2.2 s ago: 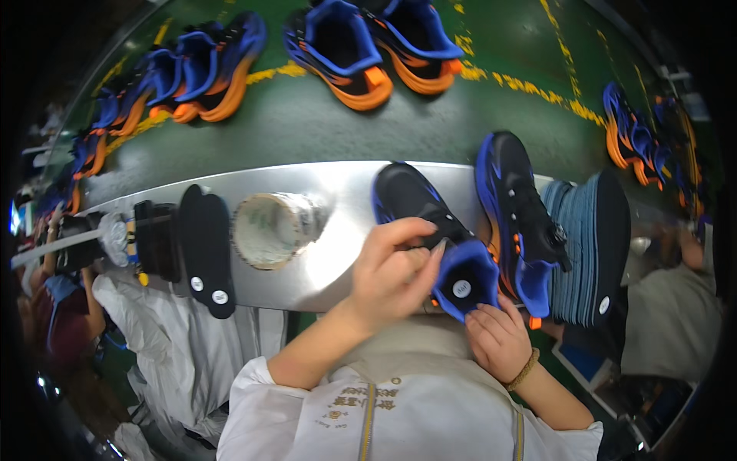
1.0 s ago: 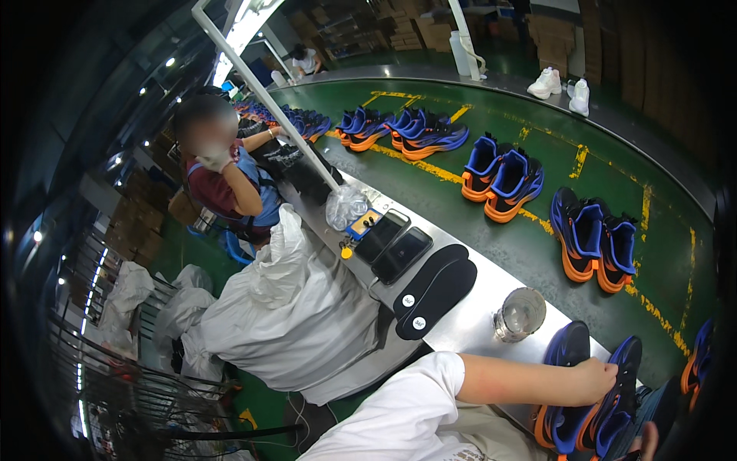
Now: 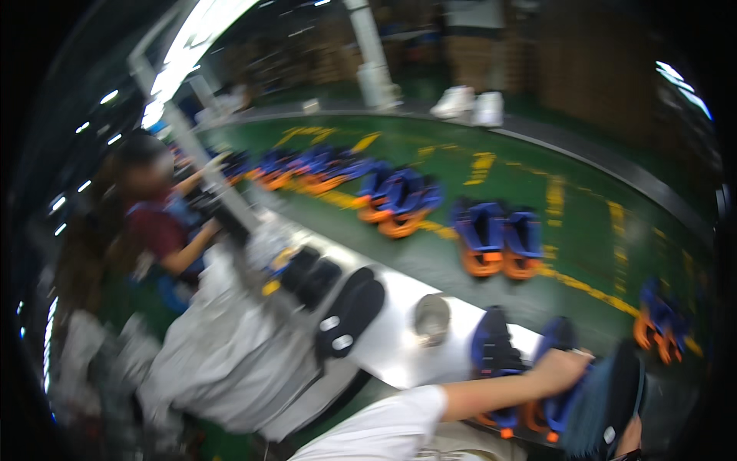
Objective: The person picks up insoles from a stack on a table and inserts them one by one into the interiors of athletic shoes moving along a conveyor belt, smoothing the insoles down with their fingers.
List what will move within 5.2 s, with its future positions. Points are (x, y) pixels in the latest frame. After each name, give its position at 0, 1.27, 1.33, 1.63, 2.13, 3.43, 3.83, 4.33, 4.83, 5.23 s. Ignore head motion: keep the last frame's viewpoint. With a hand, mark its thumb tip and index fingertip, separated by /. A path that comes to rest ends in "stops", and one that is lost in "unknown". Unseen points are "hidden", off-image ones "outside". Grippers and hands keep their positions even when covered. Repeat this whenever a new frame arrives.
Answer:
black, blue and orange sneaker: (553, 375) (558, 380) (557, 381) (560, 384) (558, 384) hidden hidden hidden (578, 374) (582, 390)
black insole with blue underside: (623, 398) (572, 429) (573, 431) (594, 426) (577, 396) hidden hidden hidden hidden hidden
left hand: (576, 366)/(578, 356) (578, 368)/(570, 353) (578, 368)/(571, 352) (581, 369)/(573, 354) (580, 364)/(568, 362) (581, 369)/(573, 355) (623, 382)/(616, 371) (630, 380)/(624, 369) (594, 368)/(591, 357) (599, 387)/(600, 371)
right hand: (627, 422)/(634, 414) (545, 434)/(563, 424) (551, 431)/(566, 422) (581, 418)/(573, 428) (561, 403)/(562, 406) (557, 404)/(569, 397) (574, 410)/(584, 401) (581, 413)/(590, 403) (559, 421)/(566, 411) (581, 417)/(582, 413)

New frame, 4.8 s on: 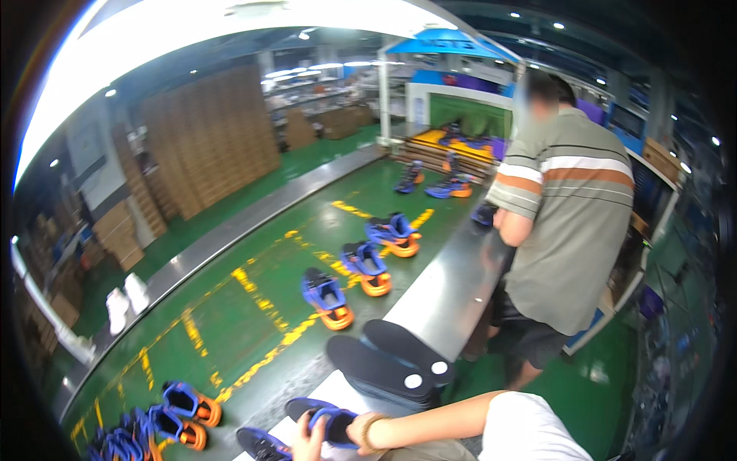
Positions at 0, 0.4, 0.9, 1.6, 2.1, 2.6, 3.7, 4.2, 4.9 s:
black, blue and orange sneaker: (326, 422) (349, 419) (357, 413) (371, 405) (367, 406) (359, 406) (366, 395) (371, 394) (379, 389)
left hand: (322, 412)/(316, 406) (346, 412)/(333, 403) (335, 402)/(336, 404) (350, 397)/(349, 401) (354, 398)/(351, 394) (379, 401)/(366, 388) (387, 386)/(371, 376) (391, 386)/(376, 375) (375, 386)/(361, 374)
right hand: (363, 454)/(364, 438) (375, 431)/(376, 425) (368, 421)/(370, 417) (386, 413)/(387, 407) (378, 421)/(372, 416) unknown

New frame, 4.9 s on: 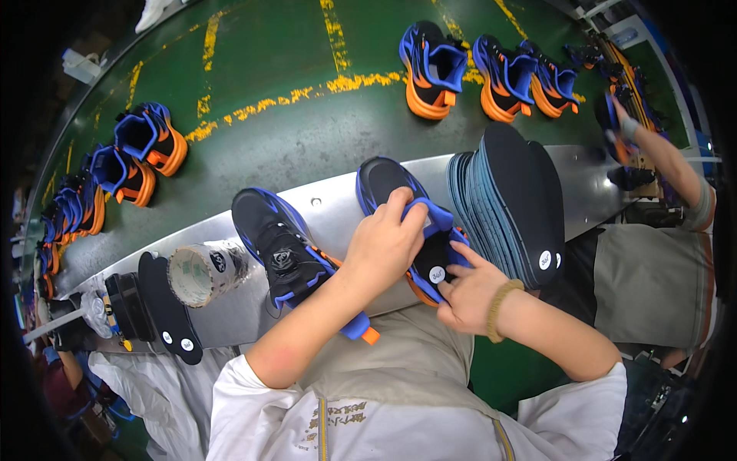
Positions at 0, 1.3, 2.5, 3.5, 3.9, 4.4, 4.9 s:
black, blue and orange sneaker: (290, 259) (290, 259) (330, 243) (280, 91) stops
black, blue and orange sneaker: (412, 228) (415, 232) (397, 215) (335, 70) stops
black, blue and orange sneaker: (432, 69) (432, 69) (432, 69) (432, 69) (432, 69) (458, 65) (431, 193)
black, blue and orange sneaker: (503, 78) (503, 78) (503, 78) (503, 78) (503, 78) (511, 81) (515, 209)
left hand: (419, 231)/(417, 203) (427, 233)/(426, 229) (322, 208)/(316, 197) (263, 231)/(244, 206) (413, 121)/(417, 93) (500, 102)/(490, 90) (479, 232)/(467, 217)
right hand: (443, 307)/(446, 281) (431, 297)/(432, 256) (380, 275)/(394, 257) (401, 30)/(400, 8) (547, 229)/(562, 193) (544, 212)/(557, 181) (553, 210)/(576, 183)

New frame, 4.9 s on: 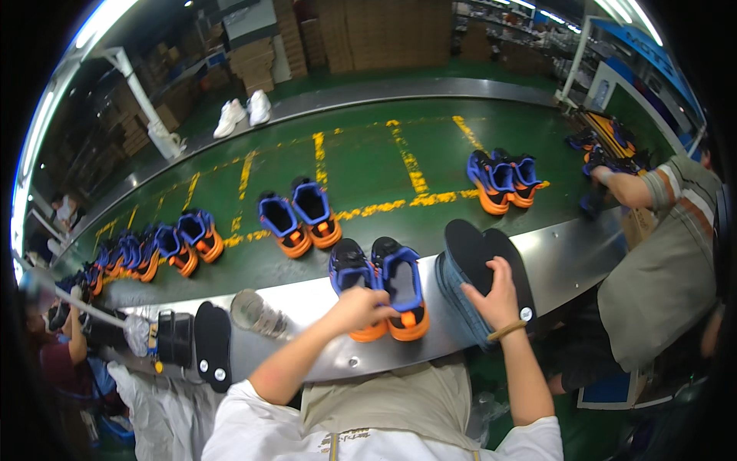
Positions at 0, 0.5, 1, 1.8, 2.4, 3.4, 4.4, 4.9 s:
black, blue and orange sneaker: (355, 286) (366, 325) (377, 321) (384, 323) (382, 320) (381, 303) (397, 308) (400, 310)
black, blue and orange sneaker: (400, 288) (392, 303) stops
black insole with blue underside: (474, 263) (480, 273) (388, 326) hidden hidden hidden hidden hidden
left hand: (393, 312)/(387, 302) (379, 318)/(369, 299) (373, 287)/(375, 289) (391, 289)/(389, 286) (403, 289)/(399, 280) (426, 291)/(421, 275) (415, 281)/(410, 263) (419, 282)/(415, 281)
right hand: (467, 289)/(491, 262) (498, 318)/(505, 301) (398, 342)/(404, 340) (412, 336)/(417, 331) (427, 357)/(402, 319) (410, 343)/(414, 325) (427, 356)/(428, 322) (411, 351)/(422, 332)

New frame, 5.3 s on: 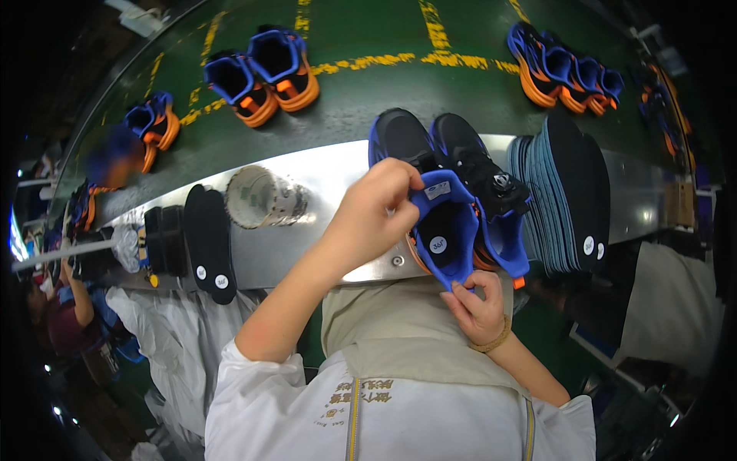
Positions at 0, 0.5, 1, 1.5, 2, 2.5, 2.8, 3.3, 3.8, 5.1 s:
black, blue and orange sneaker: (428, 202) (415, 203) (446, 199) stops
black, blue and orange sneaker: (486, 194) (486, 194) (497, 194) (493, 202) (495, 191) (507, 199) (511, 194) (521, 200) (525, 191) (505, 203)
black insole with blue underside: (571, 190) (571, 190) (586, 187) (577, 265) (502, 192) (514, 205) (516, 201) (516, 218) (517, 234) (517, 234)
left hand: (406, 208)/(402, 202) (426, 180)/(420, 157) (517, 235)/(537, 170) (509, 149)/(477, 154) (523, 161)/(493, 161) (533, 162)/(506, 166) (536, 160)/(511, 163) (535, 157)/(522, 136) (524, 188)/(530, 156) (528, 219)/(530, 213)
right hand: (445, 296)/(453, 288) (456, 296)/(462, 280) (588, 216)/(599, 191) (604, 269)/(597, 268) (508, 217)/(516, 210) (523, 231)/(525, 232) (518, 216)/(519, 213) (524, 238)/(522, 230) (536, 268)/(542, 251) (493, 267)/(520, 238)

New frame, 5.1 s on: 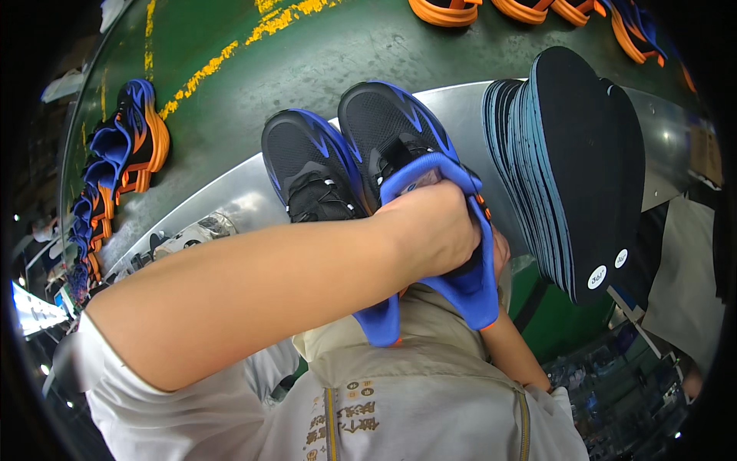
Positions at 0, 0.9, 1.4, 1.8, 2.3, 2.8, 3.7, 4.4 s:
black, blue and orange sneaker: (326, 207) (326, 207) (326, 207) (326, 207) (326, 207) (374, 190) (264, 4) (264, 4)
black, blue and orange sneaker: (420, 196) (426, 196) (437, 172) (451, 177) (457, 185) (465, 160) outside outside
black, blue and orange sneaker: (444, 12) (444, 12) (444, 12) (444, 12) (444, 12) (444, 12) (444, 12) outside
black, blue and orange sneaker: (521, 10) (521, 10) (521, 10) (521, 10) (521, 10) (521, 10) (521, 10) outside
black insole with blue underside: (448, 231) (448, 231) (466, 228) (488, 225) (527, 221) (527, 221) hidden hidden
left hand: (435, 240)/(444, 225) (427, 201)/(440, 163) (461, 207)/(492, 189) (467, 178)/(484, 150) (475, 191)/(480, 172) (287, 77)/(270, 92) (212, 223)/(208, 237) outside
right hand: (434, 258)/(468, 222) (448, 261)/(491, 224) (429, 253)/(424, 218) (463, 308)/(478, 244) (496, 315)/(507, 312) (440, 267)/(474, 212) unknown

